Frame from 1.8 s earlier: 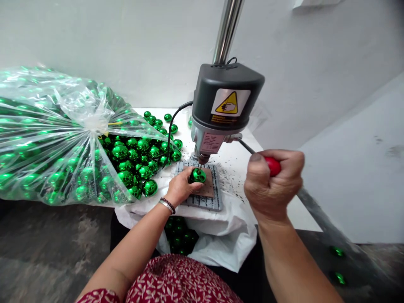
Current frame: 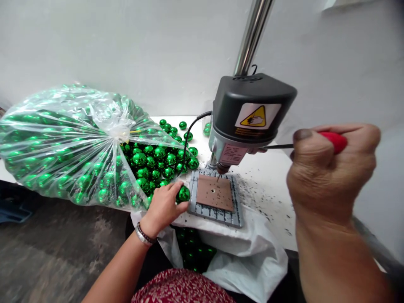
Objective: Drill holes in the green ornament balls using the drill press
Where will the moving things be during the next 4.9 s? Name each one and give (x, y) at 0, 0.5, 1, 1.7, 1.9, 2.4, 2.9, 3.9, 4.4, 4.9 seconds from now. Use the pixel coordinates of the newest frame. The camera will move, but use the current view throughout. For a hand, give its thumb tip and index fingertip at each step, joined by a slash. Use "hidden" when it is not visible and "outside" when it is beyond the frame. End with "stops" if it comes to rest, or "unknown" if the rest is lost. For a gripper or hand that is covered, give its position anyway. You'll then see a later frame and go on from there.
drill press lever with red knob: (331, 142) (331, 144) (331, 144) (331, 147) (330, 147) (330, 150) (323, 169) (291, 196) hidden hidden
shiny green ornament ball: (183, 194) (189, 177) (209, 182) (209, 182) (209, 181) (213, 186) (216, 187) (216, 188) (209, 204) hidden
left hand: (183, 202)/(183, 185) (193, 178)/(188, 168) (213, 187)/(206, 172) (213, 188)/(209, 174) (213, 185)/(209, 174) (214, 196)/(214, 178) (217, 197)/(215, 178) (218, 197)/(216, 179) (198, 207)/(210, 189) (180, 158)/(186, 149)
right hand: (297, 133)/(306, 135) (300, 133)/(309, 136) (304, 132)/(308, 137) (301, 134)/(309, 140) (300, 134)/(311, 141) (301, 137)/(311, 143) (298, 155)/(304, 160) (277, 183)/(282, 184) unknown

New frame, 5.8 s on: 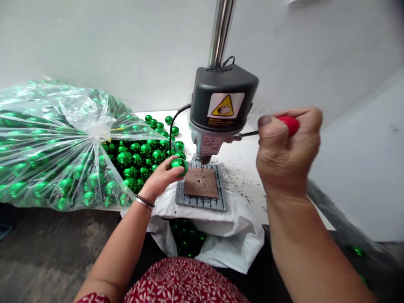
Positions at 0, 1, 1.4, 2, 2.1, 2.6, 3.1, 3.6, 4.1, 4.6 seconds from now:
drill press lever with red knob: (287, 126) (287, 128) (288, 128) (287, 127) (285, 127) (286, 125) (287, 133) (277, 159) (259, 178) (290, 112)
shiny green ornament ball: (179, 166) (192, 176) (196, 175) (195, 173) (194, 172) (198, 175) (201, 178) (201, 178) (201, 178) (199, 196)
left hand: (183, 166)/(179, 155) (197, 182)/(194, 169) (200, 184)/(197, 168) (198, 180)/(195, 165) (198, 178)/(194, 165) (199, 184)/(199, 167) (204, 187)/(203, 169) (203, 188)/(203, 170) (204, 188)/(204, 174) (186, 198)/(199, 177)
right hand: (265, 117)/(270, 120) (266, 117)/(271, 124) (267, 115)/(273, 123) (265, 115)/(271, 123) (265, 115)/(271, 123) (260, 115)/(276, 121) (264, 122)/(274, 130) (260, 150)/(265, 153) (249, 167)/(253, 167) (267, 109)/(271, 113)

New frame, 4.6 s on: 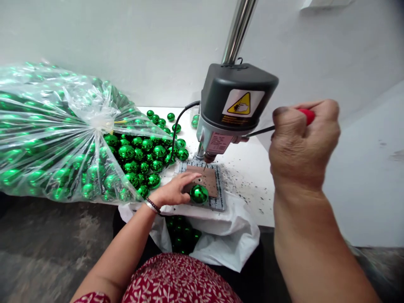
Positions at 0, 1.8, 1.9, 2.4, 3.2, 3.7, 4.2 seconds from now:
drill press lever with red knob: (303, 116) (302, 118) (302, 117) (300, 98) (291, 156) (278, 171) (266, 180)
left hand: (186, 195)/(200, 176) (201, 177)/(197, 168) (202, 179)/(197, 166) (204, 184)/(200, 167) (203, 184)/(203, 170) stops
right hand: (279, 111)/(283, 115) (280, 109)/(291, 117) (280, 106)/(291, 115) (280, 89)/(291, 102) (271, 146)/(278, 149) (260, 160)/(265, 162) (254, 169)/(259, 170)

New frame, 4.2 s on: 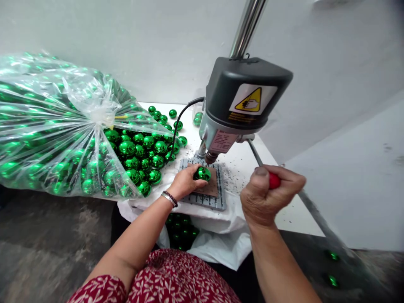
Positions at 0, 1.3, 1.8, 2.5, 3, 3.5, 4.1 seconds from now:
drill press lever with red knob: (272, 180) (319, 110) (315, 109) (316, 108) stops
shiny green ornament ball: hidden hidden (192, 154) (200, 170) (206, 172) (210, 175) (211, 174)
right hand: (260, 169)/(265, 169) (294, 98)/(295, 109) (288, 101)/(293, 108) (290, 99)/(298, 108) (289, 97)/(304, 107) (288, 98)/(304, 107) (290, 96)/(309, 107)

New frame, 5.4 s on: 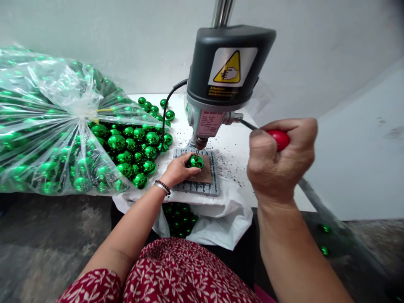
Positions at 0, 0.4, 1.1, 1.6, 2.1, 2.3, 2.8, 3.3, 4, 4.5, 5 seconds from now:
drill press lever with red knob: (276, 140) (265, 153) (299, 89) (300, 88) (301, 89) (299, 90) (299, 90) (296, 92) (300, 91) (293, 49) (292, 51)
shiny green ornament ball: (196, 162) (195, 163) (187, 177) (164, 221) hidden hidden hidden hidden hidden hidden hidden
shiny green ornament ball: hidden hidden hidden hidden (164, 147) (176, 154) (182, 161) (181, 160) (185, 157) (188, 158) (193, 161)
left hand: (199, 171)/(196, 154) (199, 171)/(196, 155) (179, 180)/(192, 162) (157, 143)/(153, 133) (165, 146)/(164, 137) (175, 151)/(175, 152) (181, 156)/(183, 157) (180, 150)/(183, 158) (190, 162)/(185, 150) (194, 164)/(190, 154) (196, 170)/(195, 154)
right hand: (258, 132)/(261, 136) (247, 145)/(252, 146) (275, 83)/(280, 88) (278, 70)/(276, 87) (279, 72)/(277, 88) (280, 72)/(279, 88) (281, 76)/(281, 90) (274, 81)/(282, 90) (280, 78)/(286, 88) (277, 41)/(291, 55) (278, 40)/(287, 51)

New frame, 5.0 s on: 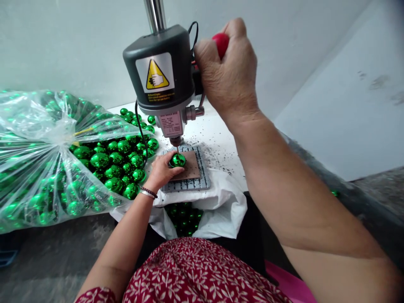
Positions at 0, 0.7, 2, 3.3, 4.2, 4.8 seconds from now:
drill press lever with red knob: (219, 45) (239, 52) (239, 132) (245, 73) (247, 70) (225, 57)
shiny green ornament ball: hidden hidden hidden hidden (174, 151) (231, 159)
left hand: (183, 170)/(179, 154) (186, 168)/(181, 154) (187, 169)/(182, 154) (148, 151)/(144, 151) (146, 157)/(147, 150) (172, 174)/(175, 167)
right hand: (204, 39)/(215, 47) (206, 56)/(217, 59) (210, 126)/(212, 132) (206, 70)/(217, 71) (208, 72)/(213, 73) (220, 159)/(225, 151)

